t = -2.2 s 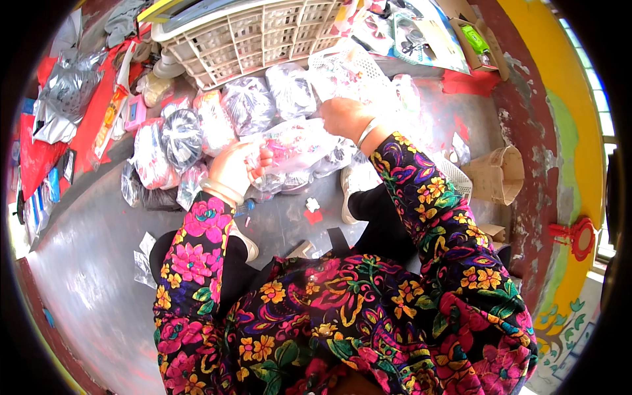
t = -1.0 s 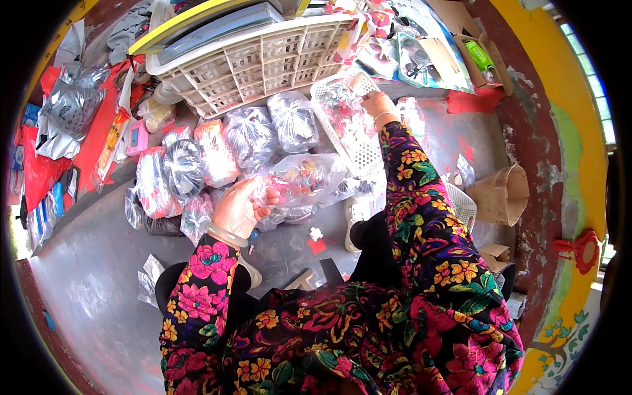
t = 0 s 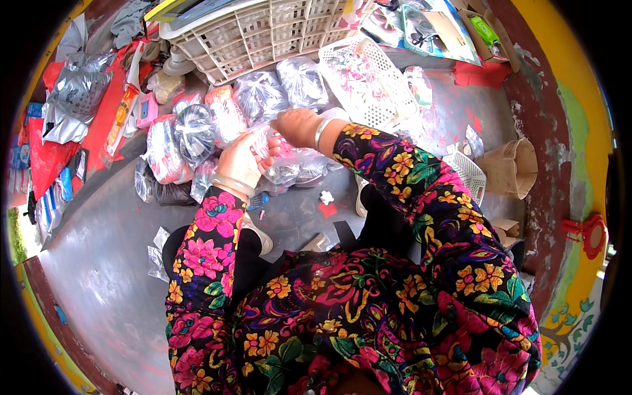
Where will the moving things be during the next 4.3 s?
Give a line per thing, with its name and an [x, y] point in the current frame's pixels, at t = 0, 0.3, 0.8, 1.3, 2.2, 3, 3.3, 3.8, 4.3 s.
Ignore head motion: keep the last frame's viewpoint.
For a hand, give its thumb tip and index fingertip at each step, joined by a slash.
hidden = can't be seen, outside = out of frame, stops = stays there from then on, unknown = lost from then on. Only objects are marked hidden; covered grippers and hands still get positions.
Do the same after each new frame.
clear plastic bag of hair accessories: [289, 156] [284, 144] [296, 149] [301, 134] [301, 133] [292, 155] [290, 155] [296, 141] [310, 134]
small wrapped hair accessory: hidden hidden hidden hidden [377, 81] [283, 139] [285, 143] hidden hidden
right hand: [289, 134]/[286, 131] [292, 148]/[282, 142] [294, 143]/[286, 143] [379, 87]/[379, 79] [386, 76]/[388, 75] [292, 136]/[292, 135] [292, 133]/[290, 132] [303, 146]/[298, 145] [389, 102]/[391, 97]

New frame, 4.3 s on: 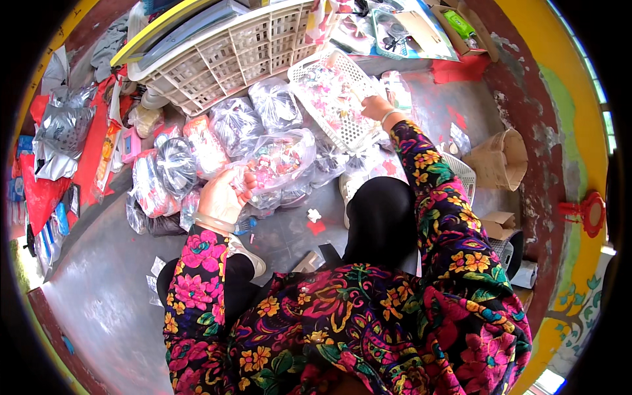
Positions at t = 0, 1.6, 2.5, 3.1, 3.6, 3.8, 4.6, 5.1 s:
clear plastic bag of hair accessories: [280, 161] [263, 171] [281, 159] [273, 159] [282, 159] [278, 160] stops
white perforated plastic basket: [336, 100] [336, 100] [336, 100] [338, 102] [356, 114] [349, 112] [331, 116] [331, 116]
right hand: [363, 112]/[364, 106] [273, 164]/[273, 160] [334, 86]/[328, 80] [322, 101]/[323, 95] [399, 132]/[404, 125] [388, 143]/[391, 136] [350, 108]/[351, 102] [356, 93]/[351, 96]

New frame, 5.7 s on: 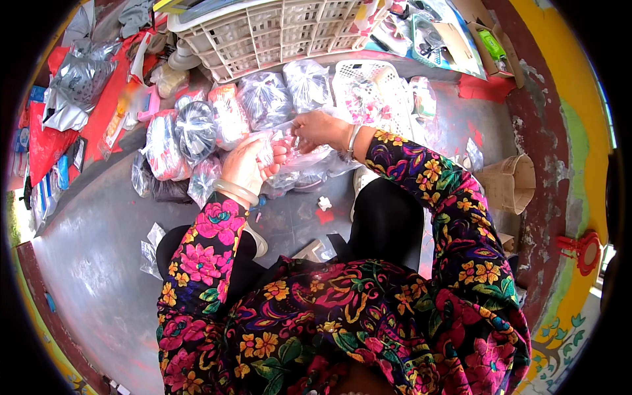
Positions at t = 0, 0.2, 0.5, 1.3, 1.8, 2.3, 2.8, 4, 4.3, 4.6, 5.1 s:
clear plastic bag of hair accessories: [304, 153] [304, 148] [305, 148] [307, 140] [304, 141] [294, 153] [291, 152] [308, 140] [306, 140] [299, 146] [293, 155]
small wrapped hair accessory: hidden hidden hidden [358, 86] [371, 82] [293, 142] hidden hidden hidden hidden hidden
small wrapped hair accessory: hidden hidden hidden hidden hidden hidden hidden hidden [375, 73] [302, 139] hidden
right hand: [301, 141]/[301, 142] [313, 141]/[315, 138] [304, 152]/[298, 152] [363, 95]/[357, 87] [376, 84]/[375, 83] [318, 135]/[304, 132] [281, 151]/[278, 148] [369, 88]/[368, 87] [379, 81]/[378, 77] [318, 132]/[315, 129] [295, 150]/[291, 144]

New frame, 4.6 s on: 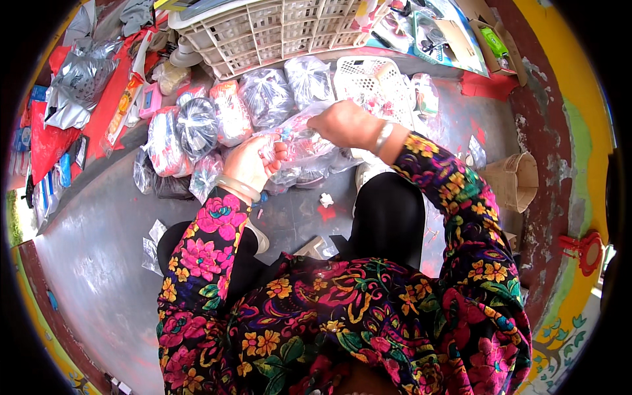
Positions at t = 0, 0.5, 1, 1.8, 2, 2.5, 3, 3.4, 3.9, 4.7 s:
small wrapped hair accessory: hidden hidden hidden hidden hidden [354, 89] [319, 132] hidden hidden hidden
right hand: [325, 127]/[323, 123] [302, 145]/[298, 139] [303, 150]/[297, 144] [353, 95]/[356, 81] [350, 97]/[352, 84] [358, 95]/[360, 90] [339, 119]/[332, 119] [324, 120]/[325, 119] [316, 126]/[311, 125] [353, 96]/[362, 82]

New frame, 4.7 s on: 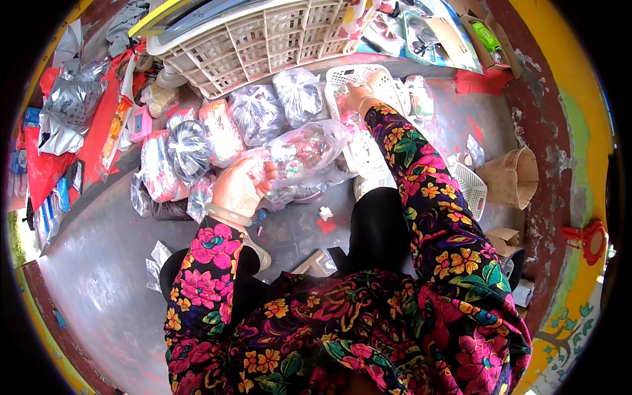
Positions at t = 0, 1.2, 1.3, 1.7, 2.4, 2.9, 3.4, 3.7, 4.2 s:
clear plastic bag of hair accessories: [303, 153] [277, 169] [282, 173] [294, 163] [301, 158] [299, 159] [293, 169] stops
small wrapped pink hair accessory: hidden hidden hidden hidden [371, 119] [373, 122] [286, 162] [284, 152] hidden
right hand: [345, 105]/[353, 90] [282, 172]/[292, 175] [279, 155]/[288, 153] [286, 176]/[285, 176] [372, 128]/[378, 133] [376, 125]/[378, 125] [299, 155]/[299, 155] [284, 143]/[286, 151] [286, 167]/[279, 164]

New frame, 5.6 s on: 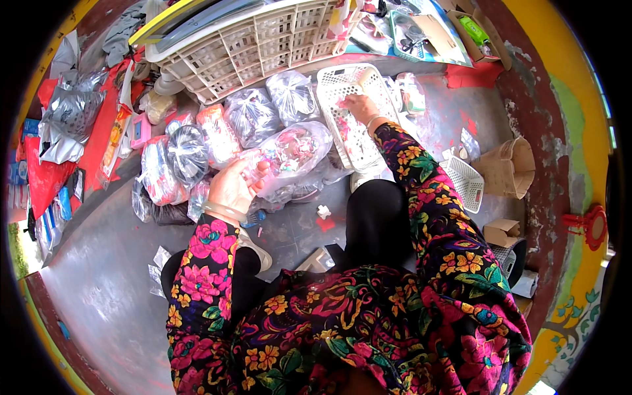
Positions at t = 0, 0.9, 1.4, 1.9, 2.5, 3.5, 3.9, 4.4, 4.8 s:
clear plastic bag of hair accessories: [292, 153] [282, 163] [289, 161] [289, 157] [292, 155] [285, 158] [284, 161] [282, 163] [285, 158]
small wrapped pink hair accessory: [343, 105] [297, 154] hidden hidden hidden hidden hidden hidden hidden
small wrapped red hair accessory: hidden hidden hidden hidden [366, 116] [356, 105] hidden hidden hidden
right hand: [346, 101]/[347, 100] [302, 154]/[308, 153] [294, 163]/[288, 160] [374, 93]/[371, 88] [374, 122]/[375, 111] [370, 98]/[371, 100] [305, 148]/[305, 148] [308, 134]/[302, 132] [373, 145]/[376, 135]

